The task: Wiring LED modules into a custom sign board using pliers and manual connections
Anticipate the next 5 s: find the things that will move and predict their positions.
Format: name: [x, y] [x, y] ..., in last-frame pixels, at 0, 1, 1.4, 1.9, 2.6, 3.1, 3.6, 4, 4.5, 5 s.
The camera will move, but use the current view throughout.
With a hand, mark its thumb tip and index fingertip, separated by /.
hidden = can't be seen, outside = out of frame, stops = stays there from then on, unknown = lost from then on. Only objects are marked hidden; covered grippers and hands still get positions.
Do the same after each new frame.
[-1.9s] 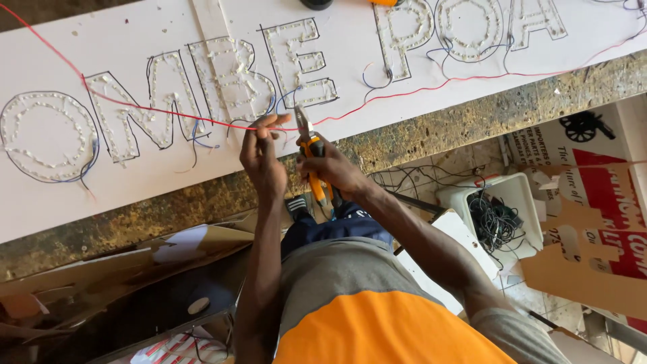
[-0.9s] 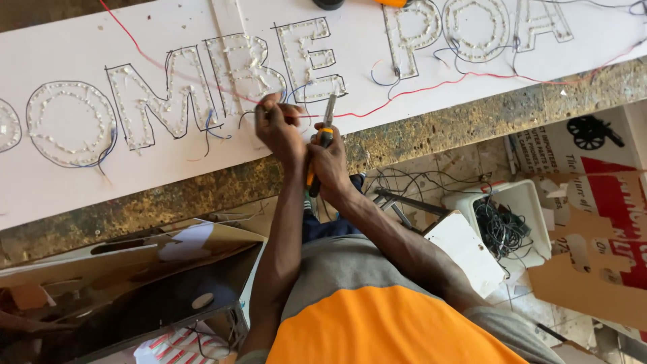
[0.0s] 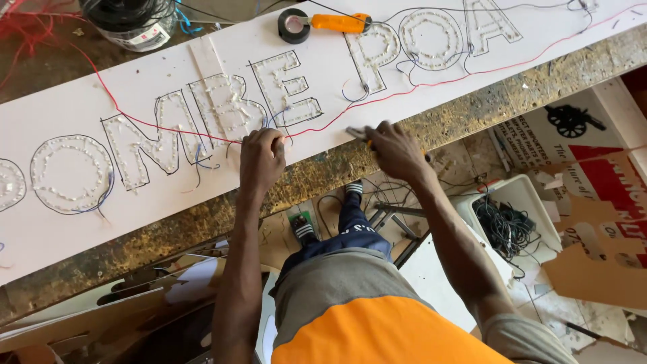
orange-handled pliers: [368, 140] [426, 150] [397, 137] stops
long red wire: [290, 135] [287, 130] [285, 128] [284, 138] [287, 135] [286, 129] [295, 121] [297, 131] [290, 130] [284, 127]
left hand: [281, 141]/[282, 141] [283, 142]/[282, 141] [278, 153]/[280, 137] [284, 157]/[284, 143] [291, 141]/[290, 138] [288, 137]/[281, 123] [291, 125]/[294, 124] [287, 135]/[295, 133] [288, 133]/[292, 134] [284, 132]/[289, 138]
right hand: [377, 150]/[362, 131] [378, 151]/[370, 134] [314, 154]/[300, 143] [298, 157]/[288, 150] [290, 127]/[292, 132] [288, 121]/[289, 124] [298, 117]/[297, 118] [303, 126]/[300, 131] [295, 144]/[289, 137] [286, 128]/[282, 131]

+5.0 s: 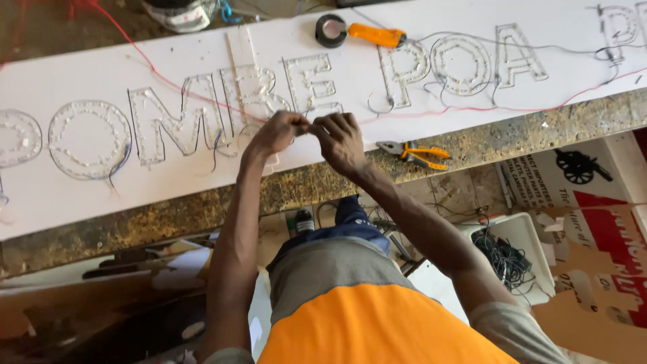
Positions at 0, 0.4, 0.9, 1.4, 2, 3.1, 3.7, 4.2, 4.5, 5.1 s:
right hand: [311, 127]/[307, 130] [317, 127]/[314, 121] [316, 131]/[306, 126] [316, 126]/[309, 136] [312, 125]/[313, 130] [310, 136]/[302, 115] [318, 115]/[315, 106] [310, 126]/[300, 117] [314, 124]/[308, 126] [315, 121]/[312, 115]

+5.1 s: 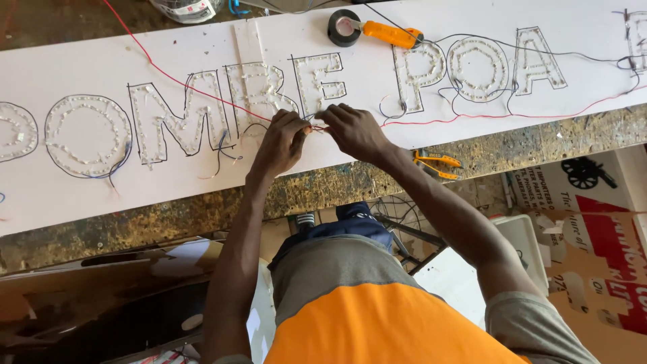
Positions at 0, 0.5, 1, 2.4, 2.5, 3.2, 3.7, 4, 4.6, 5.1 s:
long red wire: [316, 127] [312, 127] [310, 128] [309, 126] [309, 126] [306, 125] [303, 122] [307, 125] stops
right hand: [323, 127]/[320, 121] [317, 122]/[319, 133] [316, 128]/[311, 127] [310, 127]/[310, 116] [313, 127]/[310, 114] [311, 134]/[305, 129] [308, 122]/[313, 129] [309, 119]/[312, 126] [310, 120]/[311, 128] [309, 132]/[304, 126]

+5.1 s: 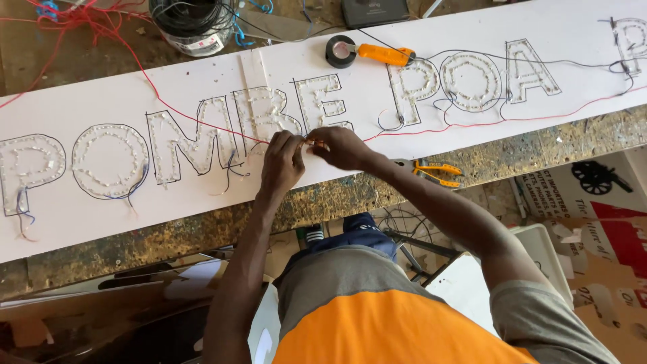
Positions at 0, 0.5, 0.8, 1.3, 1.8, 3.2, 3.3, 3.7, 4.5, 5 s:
orange-handled pliers: [430, 172] [430, 172] [430, 172] [430, 172] [430, 172] [364, 146] [353, 144] [282, 145] [278, 159] [280, 158]
long red wire: [306, 143] [302, 140] [307, 140] [331, 144] [324, 152] [318, 158] [311, 159] [267, 169] [276, 168] [259, 176]
left hand: [299, 143]/[305, 142] [300, 143]/[303, 141] [298, 145]/[306, 143] [303, 147]/[315, 139] [313, 150]/[313, 151] [242, 148]/[229, 134] [246, 151]/[239, 134] [250, 172]/[248, 169] [268, 168]/[267, 164] [248, 184]/[248, 184]
right hand: [311, 147]/[306, 142] [306, 138]/[309, 142] [309, 135]/[312, 146] [357, 151]/[359, 144] [337, 150]/[338, 150] [352, 168]/[340, 152] [343, 170]/[335, 152] [292, 161]/[285, 142] [288, 165]/[287, 152] [293, 166]/[289, 150]

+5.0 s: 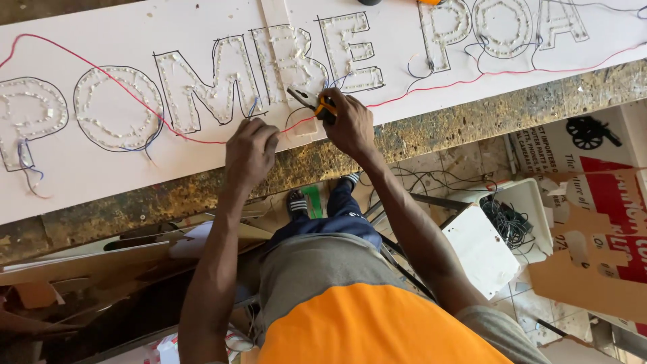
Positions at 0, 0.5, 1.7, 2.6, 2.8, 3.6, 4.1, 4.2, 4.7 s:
orange-handled pliers: [316, 106] [317, 108] [289, 146] [288, 119] [301, 118] [321, 122] [365, 144] [336, 142] [336, 142]
long red wire: [290, 127] [285, 124] [290, 111] [296, 98] [288, 103] [300, 107] [295, 95] [294, 98] [293, 101]
left hand: [279, 136]/[278, 136] [271, 124]/[260, 127] [268, 115]/[262, 122] [239, 91]/[256, 97] [244, 84]/[258, 89] [296, 111]/[298, 116] [285, 105]/[290, 99] [287, 107]/[292, 102] [288, 109]/[293, 113]
right hand: [324, 117]/[322, 98] [326, 118]/[321, 100] [265, 147]/[273, 116] [282, 136]/[280, 115] [286, 135]/[289, 112] [332, 143]/[325, 122] [314, 149]/[308, 120] [303, 126]/[299, 111] [296, 128]/[298, 119]

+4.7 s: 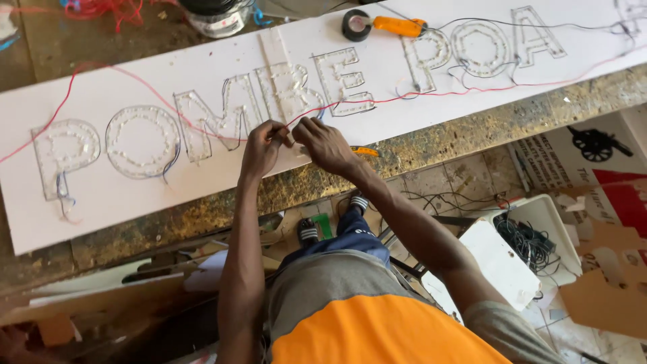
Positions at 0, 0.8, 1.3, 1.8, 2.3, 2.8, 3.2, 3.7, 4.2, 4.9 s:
long red wire: [292, 123] [288, 136] [275, 131] [284, 134] [289, 136] [286, 137] [282, 135] [287, 139] [290, 132] [293, 131]
left hand: [288, 130]/[292, 133] [294, 141]/[288, 135] [292, 137]/[275, 128] [286, 141]/[284, 135] [288, 139]/[289, 138] [285, 140]/[284, 139] [280, 142]/[279, 133] [285, 138]/[283, 144] [286, 137]/[287, 135] [287, 136]/[292, 135]
right hand: [297, 148]/[299, 139] [281, 129]/[282, 128] [279, 129]/[274, 129] [283, 128]/[278, 126] [287, 134]/[280, 120] [288, 135]/[289, 138] [290, 135]/[294, 141] [291, 137]/[293, 144] [294, 130]/[296, 135] [294, 132]/[298, 138]

